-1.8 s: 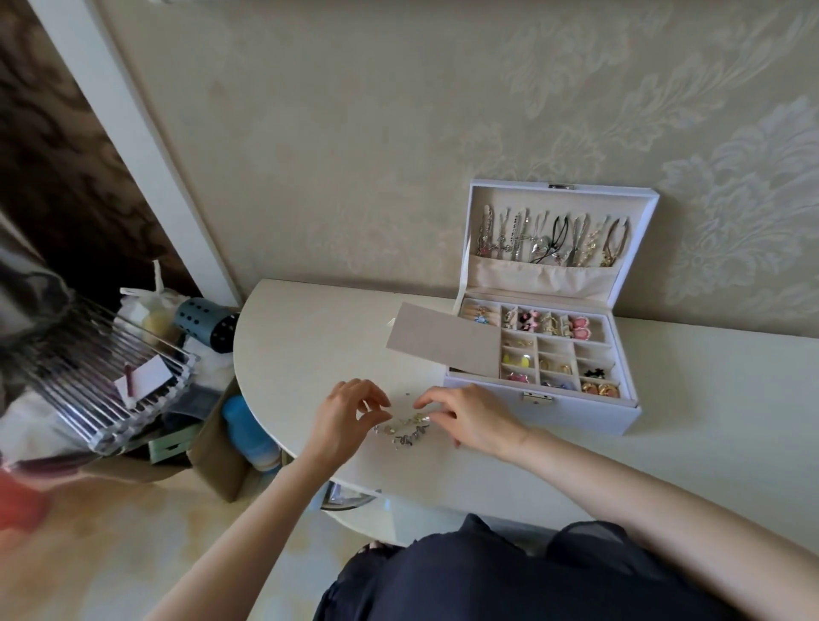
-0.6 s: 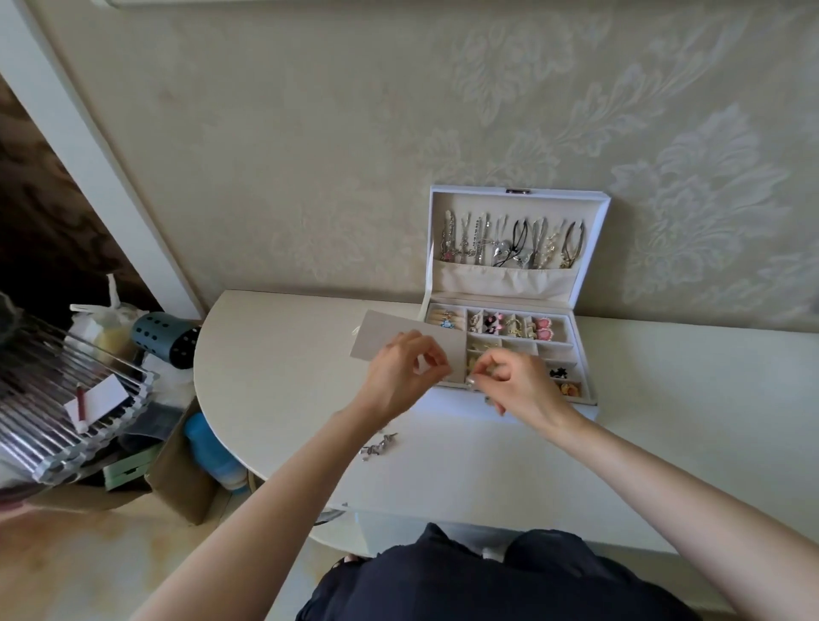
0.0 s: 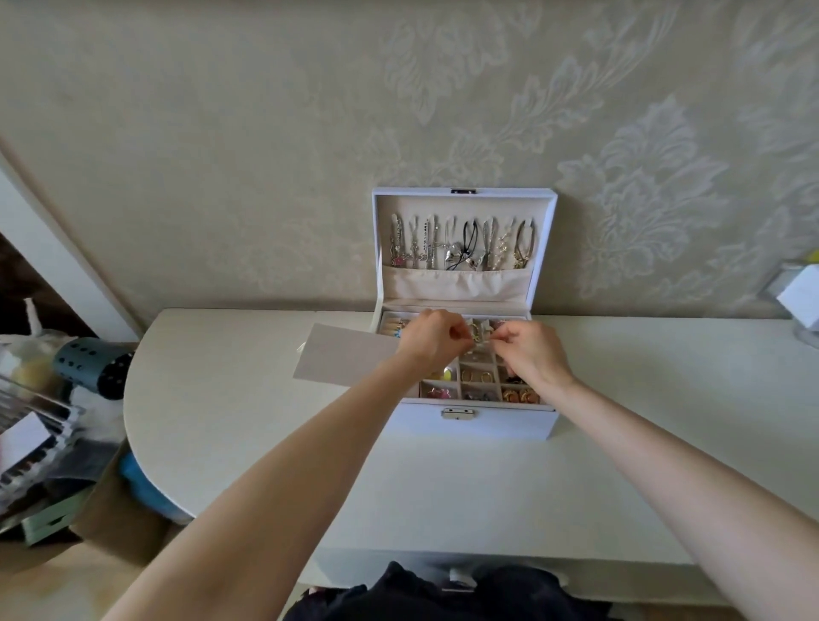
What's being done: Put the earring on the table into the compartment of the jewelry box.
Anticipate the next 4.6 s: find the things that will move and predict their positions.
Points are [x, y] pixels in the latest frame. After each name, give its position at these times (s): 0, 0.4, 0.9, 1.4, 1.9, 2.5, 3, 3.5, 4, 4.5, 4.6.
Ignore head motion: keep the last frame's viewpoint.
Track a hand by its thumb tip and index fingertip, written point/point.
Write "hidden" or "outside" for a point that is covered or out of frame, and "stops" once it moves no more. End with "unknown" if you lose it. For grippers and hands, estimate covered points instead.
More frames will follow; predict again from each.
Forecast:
dark silver earring: [323, 477] [323, 477] [323, 477] [331, 466] [333, 471] [424, 376] [513, 344] hidden hidden hidden hidden
dark silver earring: [339, 464] [339, 464] [339, 464] [346, 461] [351, 454] [444, 373] [528, 347] [515, 360] stops
left hand: [473, 339]/[466, 338] [443, 345]/[440, 341] [332, 465]/[317, 461] [333, 461]/[328, 460] [335, 469]/[328, 460] [425, 386]/[419, 363] [513, 339]/[505, 334] [463, 368]/[446, 381] [413, 424]/[380, 404] [412, 406]/[373, 389] [413, 407]/[373, 383]
right hand: [491, 339]/[488, 346] [472, 348]/[468, 351] [350, 461]/[339, 447] [349, 450]/[345, 446] [360, 447]/[358, 446] [449, 376]/[454, 379] [527, 347]/[530, 347] [526, 364]/[521, 364] [516, 402]/[504, 393] [506, 409]/[493, 396] [505, 409]/[494, 395]

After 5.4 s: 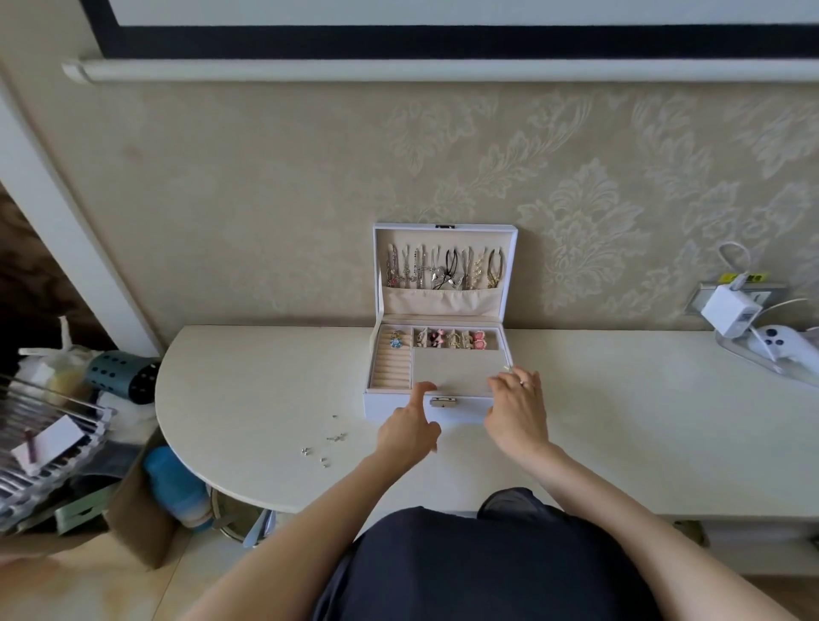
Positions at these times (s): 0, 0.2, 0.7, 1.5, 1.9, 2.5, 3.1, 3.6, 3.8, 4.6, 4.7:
tiny silver stud earring: hidden hidden hidden hidden hidden hidden [464, 431] [454, 443] [451, 443] [460, 440] [460, 437]
left hand: [427, 422]/[432, 385] [418, 427]/[412, 392] [369, 436]/[351, 407] [437, 448]/[463, 434] [448, 431]/[462, 427] [418, 462]/[408, 441] [423, 445]/[427, 439] [427, 444]/[427, 443] [424, 442]/[427, 443] [423, 444]/[421, 443] [423, 443]/[420, 441]
right hand: [498, 402]/[490, 377] [501, 412]/[493, 383] [465, 414]/[443, 396] [493, 411]/[470, 394] [505, 415]/[483, 393] [454, 447]/[443, 434] [472, 436]/[465, 431] [455, 444]/[458, 445] [454, 445]/[457, 446] [469, 443]/[464, 437] [470, 443]/[465, 433]

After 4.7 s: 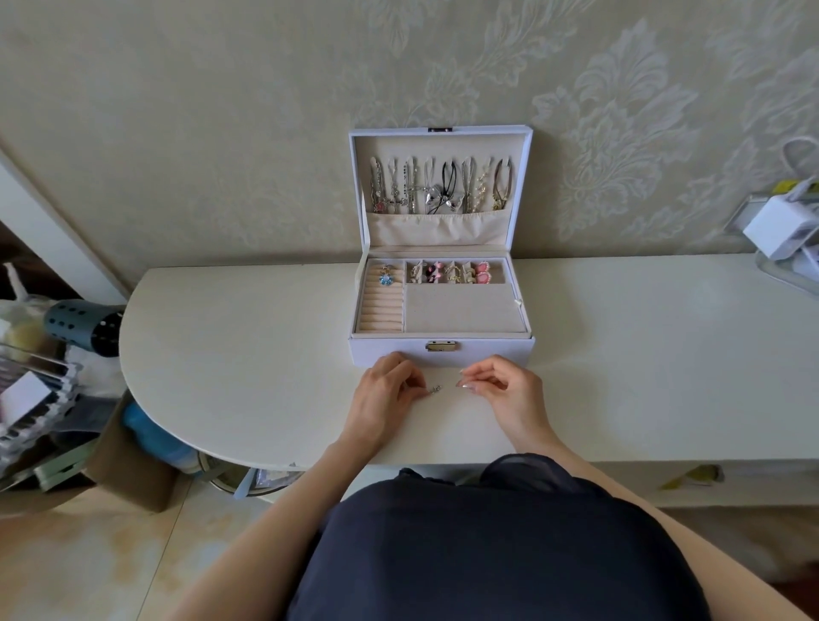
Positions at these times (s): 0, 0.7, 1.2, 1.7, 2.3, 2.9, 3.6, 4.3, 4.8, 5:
tiny silver stud earring: [431, 391] [429, 334] [417, 277] [416, 285] stops
tiny silver stud earring: [461, 383] [440, 341] [424, 275] [423, 285] stops
left hand: [419, 390]/[416, 388] [420, 336]/[420, 333] [412, 283]/[413, 276] [411, 285]/[409, 282] [414, 285]/[412, 284] [403, 297]/[410, 293] [385, 337]/[393, 330] [441, 404]/[424, 381] [432, 392]/[423, 391] [430, 389]/[420, 390]
right hand: [472, 388]/[465, 379] [465, 338]/[444, 341] [424, 281]/[426, 275] [424, 285]/[426, 281] [423, 283]/[426, 282] [425, 285]/[430, 287] [427, 287]/[429, 289] [448, 383]/[446, 380] [441, 386]/[444, 388] [440, 386]/[446, 386]

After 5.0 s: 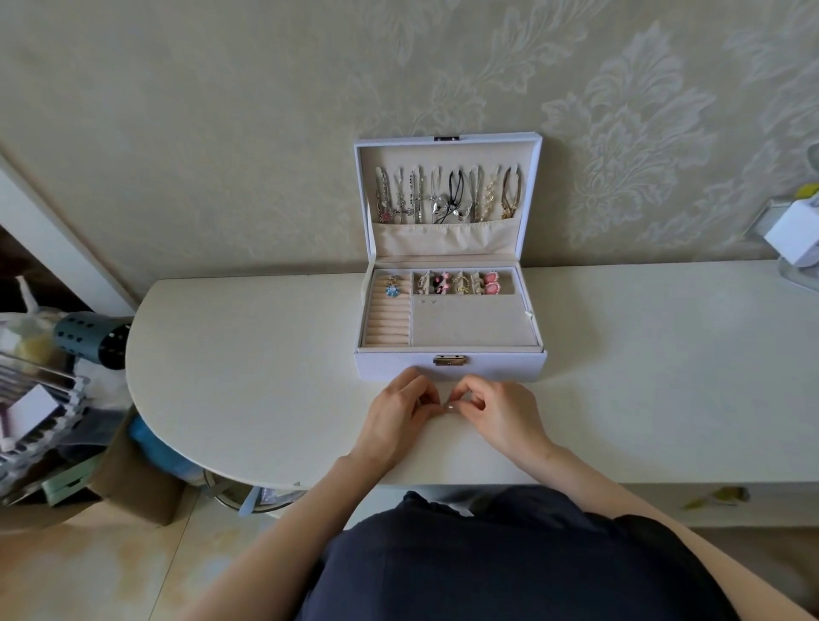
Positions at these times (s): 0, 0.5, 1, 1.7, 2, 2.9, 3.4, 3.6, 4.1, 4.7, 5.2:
small pearl stud earring: hidden [441, 401] [435, 394] [435, 393] [441, 384] [446, 324] [440, 288] [444, 290] [444, 295] stops
small pearl stud earring: [450, 405] [455, 397] [457, 389] [460, 382] [448, 382] [454, 326] [461, 290] [459, 290] [452, 296] stops
left hand: [438, 403]/[428, 405] [434, 401]/[427, 400] [428, 399]/[437, 384] [414, 399]/[427, 391] [432, 390]/[437, 382] [448, 329]/[440, 324] [441, 288]/[438, 282] [442, 289]/[442, 287] [441, 293]/[440, 291] stops
right hand: [448, 401]/[455, 401] [463, 403]/[468, 403] [464, 396]/[466, 395] [473, 391]/[463, 379] [461, 387]/[448, 375] [457, 330]/[462, 328] [468, 299]/[461, 287] [459, 297]/[458, 291] [454, 296]/[456, 295] stops

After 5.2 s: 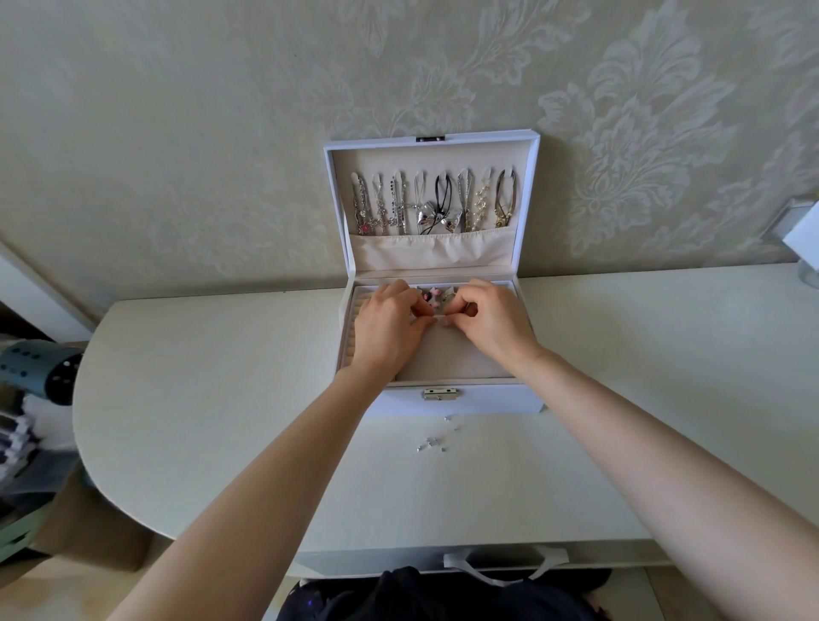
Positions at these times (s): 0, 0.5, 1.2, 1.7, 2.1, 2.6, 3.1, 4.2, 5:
tiny clear stud earring: hidden hidden hidden hidden [420, 445] [426, 442] [439, 327] [427, 327] [408, 311]
tiny clear stud earring: hidden hidden hidden hidden [452, 433] [457, 426] [451, 331] [446, 325] [451, 322]
left hand: [430, 317]/[425, 316] [425, 314]/[421, 313] [436, 324]/[425, 331] [419, 393]/[423, 389] [427, 455]/[408, 439] [417, 441]/[405, 440] [435, 332]/[432, 333] [428, 332]/[423, 322] [403, 313]/[402, 310]
right hand: [441, 319]/[449, 319] [449, 319]/[450, 321] [446, 323]/[448, 324] [475, 402]/[472, 409] [452, 430]/[456, 429] [460, 430]/[465, 434] [455, 336]/[459, 335] [449, 331]/[446, 320] [449, 329]/[451, 321]

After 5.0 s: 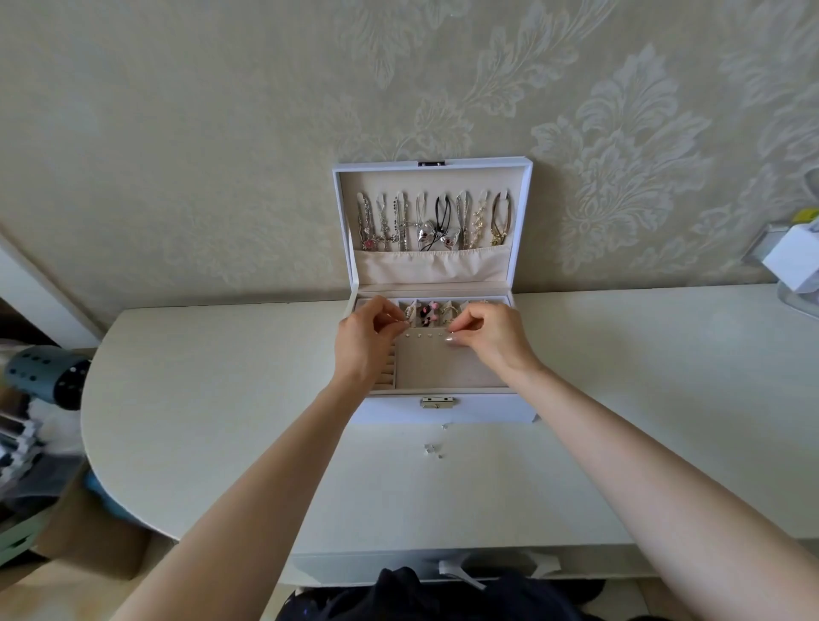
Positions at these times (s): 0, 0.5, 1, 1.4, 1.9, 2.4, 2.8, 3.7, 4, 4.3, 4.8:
tiny clear stud earring: [408, 323] [403, 327] [407, 329] [406, 330] [407, 328] [420, 331] [430, 333] [407, 319] [430, 323] [468, 328] [463, 327]
left hand: [403, 325]/[402, 322] [398, 331]/[398, 327] [403, 332]/[401, 331] [402, 333]/[402, 333] [402, 327]/[401, 329] [411, 325]/[408, 326] [426, 334]/[423, 333] [403, 317]/[403, 320] [425, 322]/[422, 321] [460, 328]/[459, 327] [458, 334]/[453, 330]
right hand: [447, 341]/[449, 333] [448, 329]/[451, 326] [452, 333]/[452, 328] [448, 332]/[450, 329] [458, 344]/[452, 343] [459, 346]/[448, 336] [456, 343]/[446, 335] [482, 334]/[464, 320] [487, 334]/[469, 324] [494, 332]/[475, 325] [494, 333]/[477, 326]

